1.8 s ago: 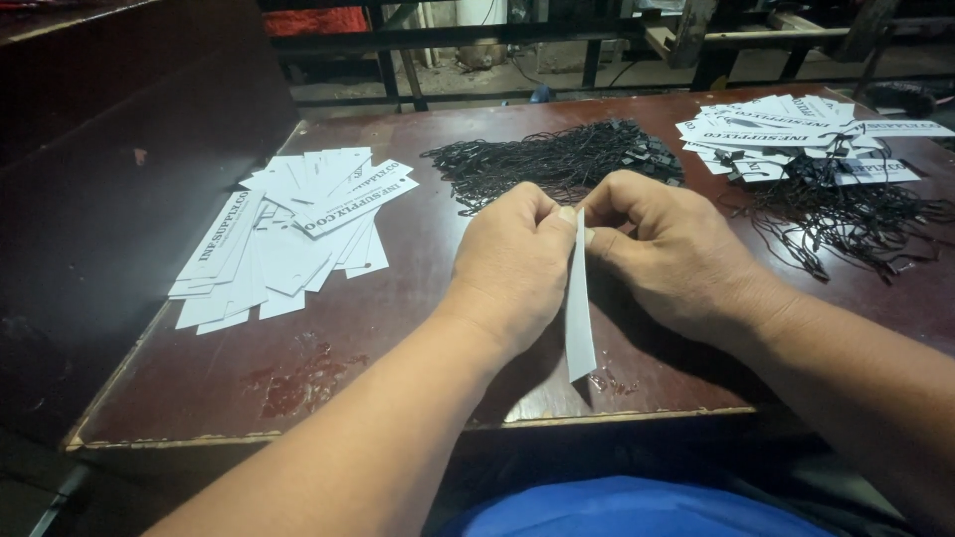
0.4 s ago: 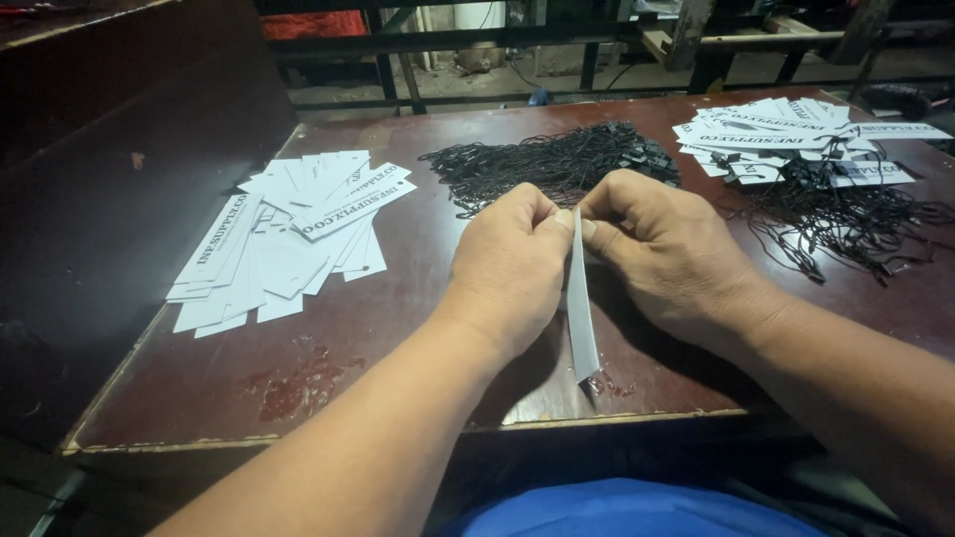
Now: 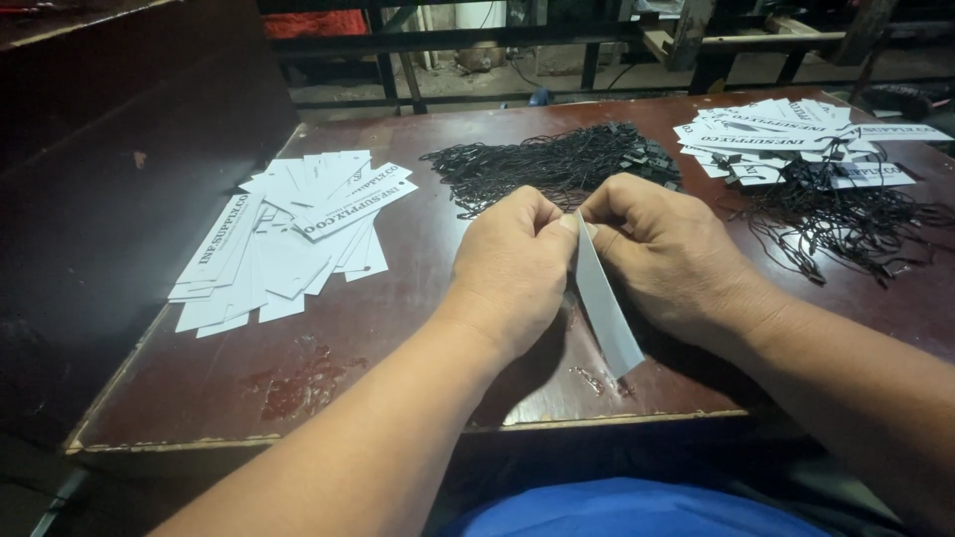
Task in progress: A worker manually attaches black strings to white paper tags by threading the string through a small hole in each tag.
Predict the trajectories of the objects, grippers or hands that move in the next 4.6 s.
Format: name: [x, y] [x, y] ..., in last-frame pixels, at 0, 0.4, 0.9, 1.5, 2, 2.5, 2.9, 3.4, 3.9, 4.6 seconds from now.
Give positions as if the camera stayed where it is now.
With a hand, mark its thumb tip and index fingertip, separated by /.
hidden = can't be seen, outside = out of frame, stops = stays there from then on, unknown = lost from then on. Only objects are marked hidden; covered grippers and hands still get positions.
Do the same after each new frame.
white printed paper tag: [601, 298] [603, 300] [595, 295] [586, 300] [589, 299] [611, 243] [611, 257] [600, 248] [601, 248] [602, 262]
black string loop: hidden hidden hidden hidden hidden [579, 204] [544, 198] [558, 214] [576, 208] [573, 275]
left hand: [567, 218]/[561, 247] [564, 213]/[561, 244] [566, 213]/[561, 245] [562, 214]/[558, 244] [560, 218]/[555, 245] [519, 196]/[526, 210] [505, 201]/[485, 203] [530, 204]/[536, 217] [565, 233]/[551, 256] [558, 253]/[553, 260]
right hand: [585, 230]/[583, 236] [585, 241]/[579, 242] [580, 230]/[579, 230] [579, 234]/[575, 241] [584, 225]/[575, 249] [619, 193]/[622, 213] [610, 213]/[605, 172] [597, 239]/[575, 189] [603, 241]/[581, 181] [581, 248]/[563, 212]

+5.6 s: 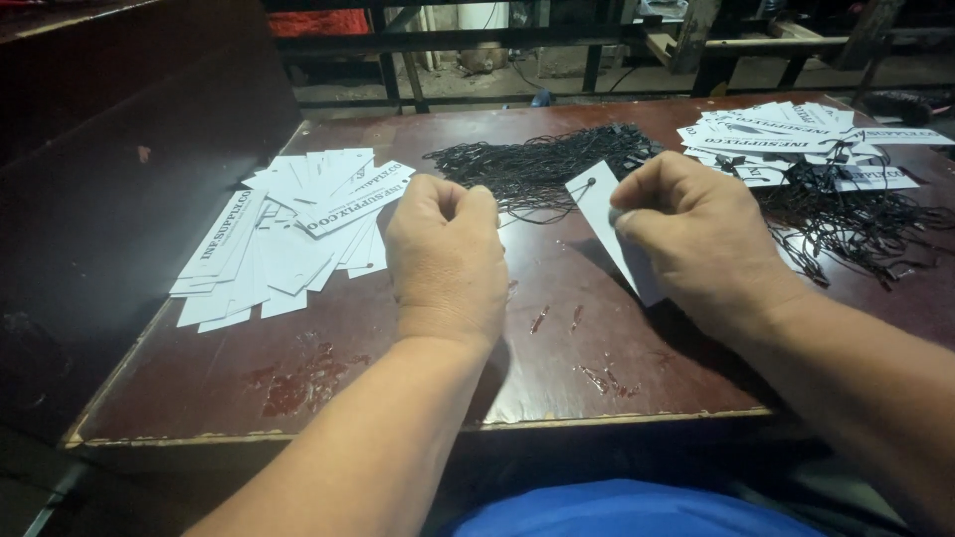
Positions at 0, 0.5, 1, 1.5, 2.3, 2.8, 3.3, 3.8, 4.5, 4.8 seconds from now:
white printed paper tag: [612, 234] [626, 279] [620, 174] [680, 131] [664, 141] [660, 149] [801, 96] [809, 108] [821, 128] [821, 128]
black string loop: [537, 218] [445, 222] [454, 233] [599, 216] [658, 208] [658, 194] [806, 159] hidden hidden hidden
black string loop: hidden hidden hidden hidden [587, 215] [587, 215] [587, 215] [587, 215] [605, 238] [618, 232]
left hand: [475, 203]/[472, 225] [557, 263]/[572, 176] [563, 249]/[564, 270] [564, 235]/[562, 270] [566, 241]/[550, 218] [562, 235]/[548, 220] [554, 233]/[549, 223] [564, 238]/[555, 230] [617, 251]/[591, 225] [622, 243]/[613, 193]
right hand: [623, 223]/[612, 214] [619, 232]/[583, 223] [584, 245]/[555, 235] [649, 175]/[640, 175] [657, 198]/[677, 162] [654, 192]/[659, 166] [815, 121]/[807, 102] [774, 140]/[771, 117] [616, 242]/[600, 219] [627, 242]/[612, 222]

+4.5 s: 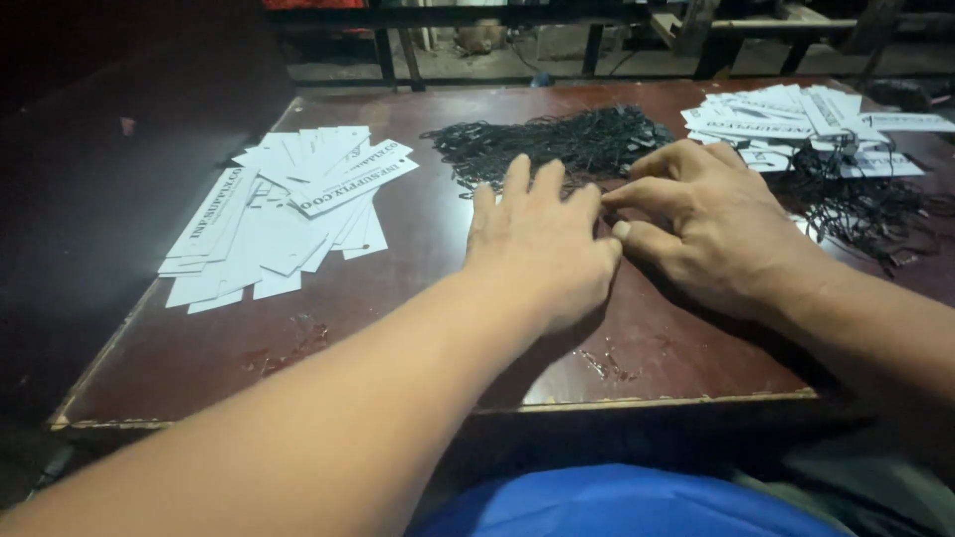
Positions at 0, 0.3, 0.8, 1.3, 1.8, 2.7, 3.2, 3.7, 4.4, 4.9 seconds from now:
black string loop: [606, 219] [619, 214] [636, 199] [648, 202] [654, 206] [654, 207] [655, 207] [653, 205] [644, 203] [658, 206]
left hand: [618, 233]/[592, 206] [623, 224]/[615, 174] [625, 229]/[611, 183] [650, 219]/[645, 169] [663, 223]/[649, 178] [662, 222]/[635, 182] [659, 226]/[631, 191] [660, 223]/[629, 187] [658, 220]/[628, 193] [658, 225]/[623, 196]
right hand: [617, 224]/[601, 201] [628, 224]/[613, 204] [664, 204]/[656, 192] [660, 212]/[642, 204] [667, 212]/[654, 214] [673, 211]/[674, 212] [685, 212]/[674, 216] [684, 213]/[669, 223] [667, 215]/[641, 204] [687, 225]/[681, 229]

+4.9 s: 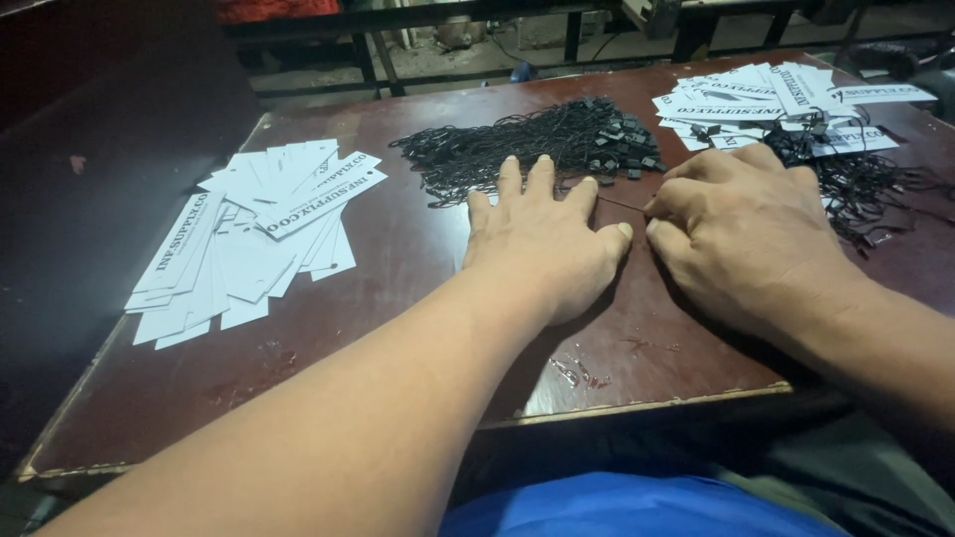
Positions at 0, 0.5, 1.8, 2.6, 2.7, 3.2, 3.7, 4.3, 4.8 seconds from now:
black string loop: [622, 204] [606, 197] [607, 203] [619, 216] [616, 216] [590, 205] [594, 206] [607, 205] [613, 211]
left hand: [623, 225]/[590, 195] [623, 218]/[584, 185] [624, 219]/[577, 191] [608, 215]/[583, 196] [607, 216]/[581, 200] [607, 213]/[554, 193] [606, 212]/[555, 196] [608, 213]/[569, 196] [612, 213]/[596, 204]
right hand: [654, 221]/[651, 223] [634, 223]/[618, 195] [636, 221]/[619, 195] [651, 210]/[658, 207] [648, 215]/[650, 219] [619, 231]/[604, 197] [629, 237]/[626, 233] [638, 231]/[650, 222] [633, 235]/[627, 227]

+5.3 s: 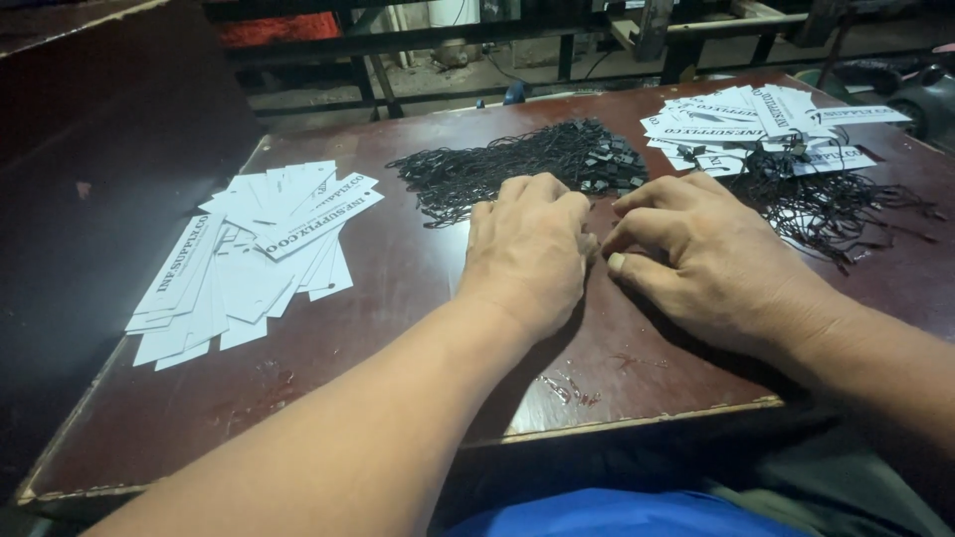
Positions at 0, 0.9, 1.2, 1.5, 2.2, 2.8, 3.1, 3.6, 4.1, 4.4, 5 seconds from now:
black string loop: [600, 246] [589, 235] [531, 221] [534, 237] [537, 234] [554, 216] [559, 220] [544, 246] [540, 246] [548, 226] [548, 223]
left hand: [588, 239]/[580, 236] [557, 243]/[569, 216] [523, 239]/[535, 209] [511, 233]/[519, 202] [521, 231]/[539, 221] [516, 250]/[542, 234] [520, 236]/[536, 215] [532, 245]/[530, 170] [527, 241]/[531, 194] [544, 236]/[563, 224] [544, 240]/[559, 243]
right hand: [614, 263]/[609, 255] [585, 261]/[579, 219] [554, 252]/[533, 239] [539, 244]/[536, 254] [539, 249]/[540, 254] [582, 204]/[574, 199] [598, 185]/[591, 164] [549, 255]/[536, 249] [539, 247]/[529, 246] [558, 219]/[549, 233] [553, 211]/[546, 243]

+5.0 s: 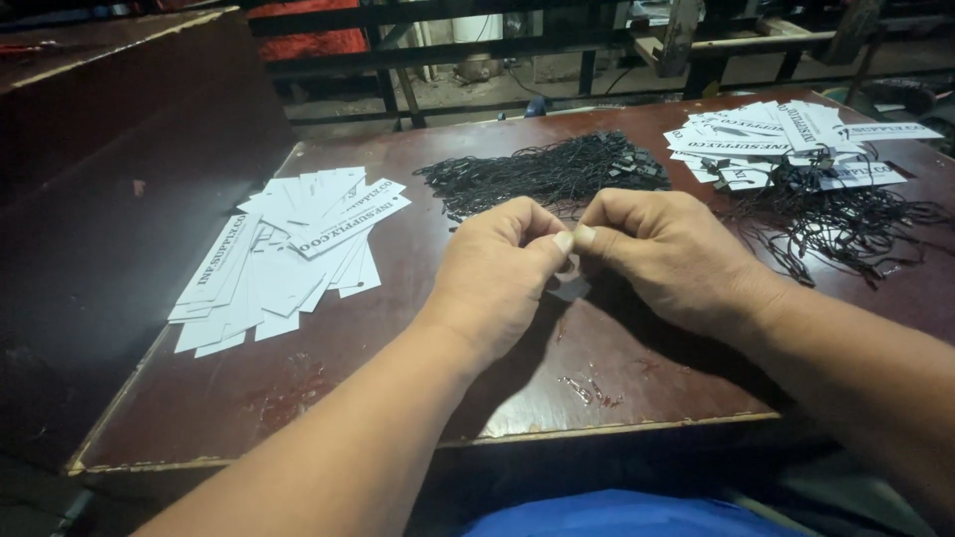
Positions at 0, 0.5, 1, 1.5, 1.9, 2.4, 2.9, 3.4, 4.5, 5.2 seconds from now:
black string loop: [571, 230] [572, 234] [570, 243] [538, 227] stops
white printed paper tag: [349, 221] [349, 221] [349, 221] [349, 221] [356, 214] [345, 216] [325, 205] [310, 205] [284, 184] [282, 192]
left hand: [568, 246]/[582, 250] [556, 229]/[567, 249] [549, 237]/[564, 251] [343, 231]/[339, 217] [347, 237]/[302, 210] [329, 240]/[303, 231] [306, 237]/[296, 240] [271, 223]/[271, 230] [243, 209]/[251, 222] [240, 218]/[251, 231]
right hand: [577, 218]/[569, 250] [575, 239]/[567, 255] [574, 239]/[567, 252] [578, 218]/[570, 248] stops

